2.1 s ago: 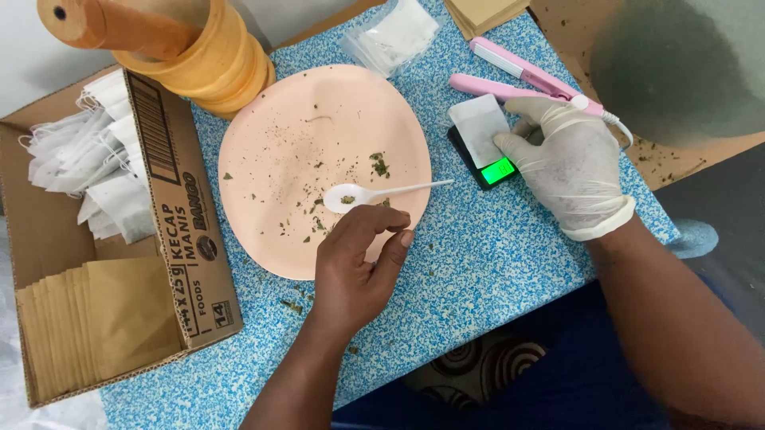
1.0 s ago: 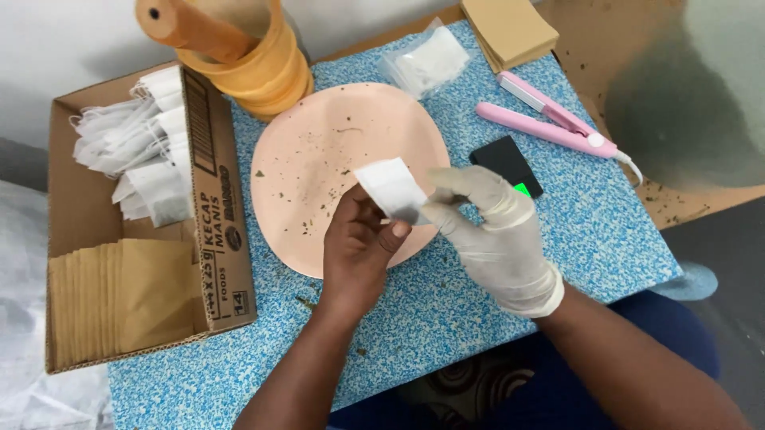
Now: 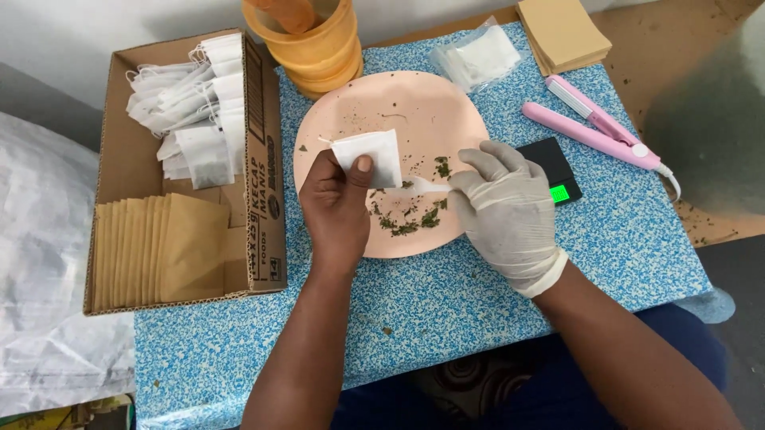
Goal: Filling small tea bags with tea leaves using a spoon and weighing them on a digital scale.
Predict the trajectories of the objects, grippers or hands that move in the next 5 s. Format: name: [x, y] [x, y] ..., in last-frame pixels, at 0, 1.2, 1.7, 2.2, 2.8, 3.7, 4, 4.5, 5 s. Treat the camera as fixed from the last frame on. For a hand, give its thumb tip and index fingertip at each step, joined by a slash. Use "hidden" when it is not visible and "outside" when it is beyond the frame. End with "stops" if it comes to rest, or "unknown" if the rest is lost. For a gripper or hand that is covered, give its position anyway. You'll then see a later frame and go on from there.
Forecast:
white filled tea bag: [371, 159] [384, 161] [392, 169] [394, 173] [393, 174] [401, 178] [402, 178] [402, 179] [437, 199]
white plastic spoon: [430, 186] [442, 201] stops
left hand: [357, 158]/[365, 159] [383, 167]/[380, 170] [392, 173]/[389, 169] [389, 174]/[392, 173] [394, 174]/[389, 176] [404, 178]/[398, 179] [404, 179]/[399, 179] [405, 180]/[401, 176] [436, 199]/[438, 192]
right hand: [455, 195]/[459, 190] [573, 170]/[534, 150] [544, 141]/[555, 143] [552, 140]/[547, 113] [606, 146]/[578, 125] [593, 178]/[572, 155] [589, 182]/[569, 163] [591, 174]/[576, 152] [455, 212]/[456, 198]

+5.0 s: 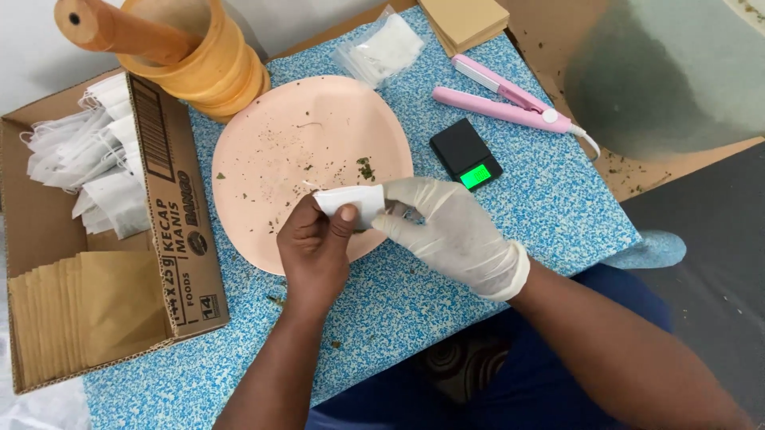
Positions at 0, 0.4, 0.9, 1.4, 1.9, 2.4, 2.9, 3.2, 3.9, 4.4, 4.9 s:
white filled tea bag: [353, 205] [395, 164] [464, 126] [459, 130] stops
pink mini hair straightener: [506, 100] [506, 100] [506, 100] [506, 100] [506, 100] [496, 95] [499, 85] stops
right hand: [364, 218]/[365, 202] [399, 177]/[397, 153] [477, 136]/[481, 126] [480, 128]/[485, 103] [507, 105]/[511, 93] [491, 110]/[525, 81] [512, 105]/[522, 85] [521, 99]/[524, 82] [523, 93]/[524, 70] stops

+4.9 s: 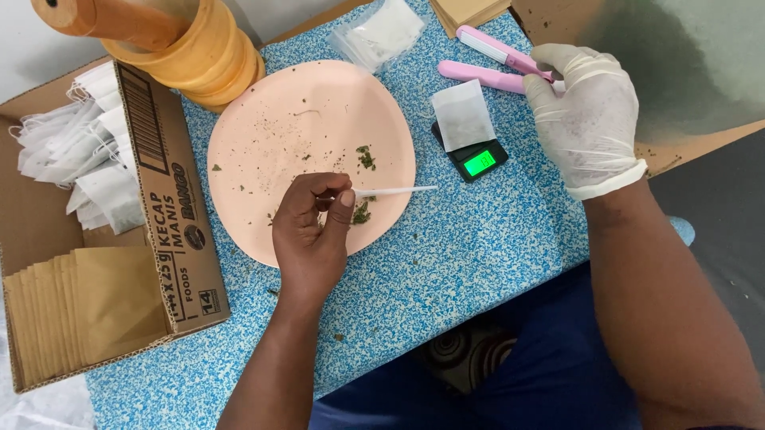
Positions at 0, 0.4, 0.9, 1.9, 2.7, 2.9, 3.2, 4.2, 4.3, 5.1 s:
white filled tea bag: [463, 115] [463, 115] [462, 115] [436, 116] [292, 180] [279, 177] [293, 175] [340, 191] [339, 191] [330, 175]
white plastic spoon: [374, 191] [374, 191] [374, 191] [374, 191] [374, 191] [372, 191] [364, 178] [381, 150] [382, 155] [408, 158]
left hand: [347, 193]/[344, 179] [346, 194]/[345, 178] [346, 195]/[345, 179] [340, 194]/[336, 175] [278, 179]/[276, 173] [263, 176]/[253, 163] [278, 179]/[259, 160] [318, 195]/[315, 153] [318, 192]/[315, 152] [315, 190]/[294, 153]
right hand: [531, 76]/[531, 54] [531, 78]/[528, 56] [485, 101]/[484, 78] [455, 102]/[434, 70] [382, 191]/[372, 158] [372, 194]/[378, 189] [374, 173]/[373, 169] [400, 145]/[397, 142] [405, 148]/[396, 149] [404, 160]/[397, 148]

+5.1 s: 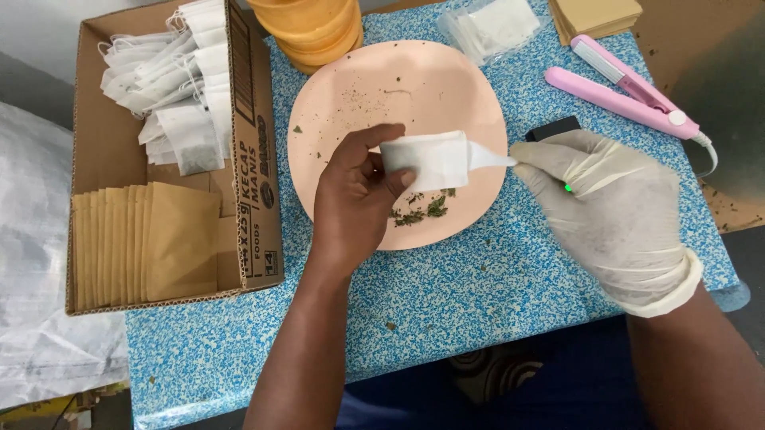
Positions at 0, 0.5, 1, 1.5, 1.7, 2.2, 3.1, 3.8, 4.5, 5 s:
white filled tea bag: [426, 161] [440, 164] [439, 162] [434, 163] [431, 161] [397, 140] [417, 144] [453, 167] [443, 164] [472, 171]
white plastic spoon: [498, 160] [494, 166] [496, 166] [496, 166] [499, 165] [506, 149] hidden hidden [464, 180] [464, 180]
left hand: [411, 174]/[399, 132] [426, 186]/[417, 149] [422, 182]/[412, 143] [421, 179]/[407, 142] [417, 178]/[403, 142] [380, 156]/[355, 119] [427, 175]/[407, 142] [455, 195]/[437, 155] [420, 179]/[417, 173] [447, 190]/[447, 181]
right hand: [517, 162]/[510, 148] [505, 166]/[501, 156] [505, 175]/[503, 159] [505, 174]/[502, 160] [511, 172]/[505, 160] [533, 159]/[524, 149] [455, 178]/[457, 149] [486, 176]/[486, 162] [488, 176]/[495, 160] [487, 190]/[492, 163]

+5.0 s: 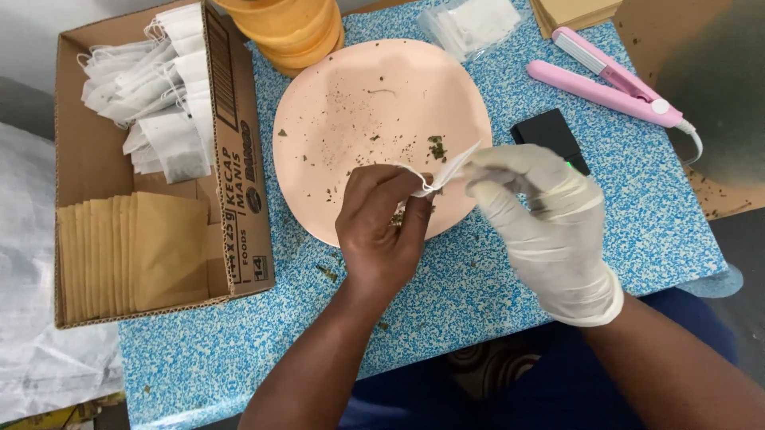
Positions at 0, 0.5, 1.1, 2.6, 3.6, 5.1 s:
white filled tea bag: [452, 168] [438, 166] [458, 166] [435, 170] [430, 172] [441, 178]
left hand: [428, 188]/[427, 179] [433, 188]/[422, 182] [443, 199]/[454, 168] [434, 189]/[422, 161] [431, 186]/[415, 163] [441, 194]/[426, 169]
right hand: [467, 187]/[471, 160] [460, 187]/[458, 173] [460, 191]/[453, 177] [480, 177]/[470, 152] [600, 177]/[574, 156] [527, 189]/[520, 150]

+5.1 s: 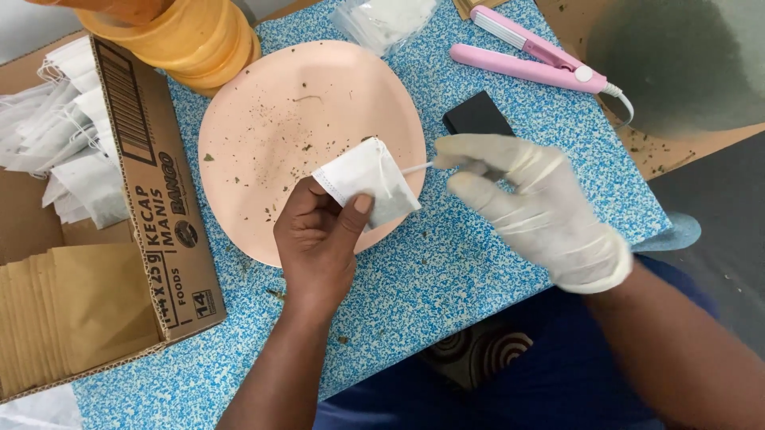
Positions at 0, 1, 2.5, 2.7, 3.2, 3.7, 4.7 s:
white filled tea bag: [368, 183] [487, 113] [483, 117] stops
left hand: [367, 201]/[350, 176] [375, 206]/[361, 176] [374, 204]/[363, 178] [374, 204]/[363, 179] [376, 205]/[364, 179] [377, 207]/[366, 181] [380, 208]/[372, 184]
right hand: [449, 184]/[439, 143] [515, 125]/[501, 106] [539, 92]/[540, 73] [541, 93]/[538, 75] [538, 95]/[539, 76] [537, 96]/[536, 77] [514, 116]/[514, 104]

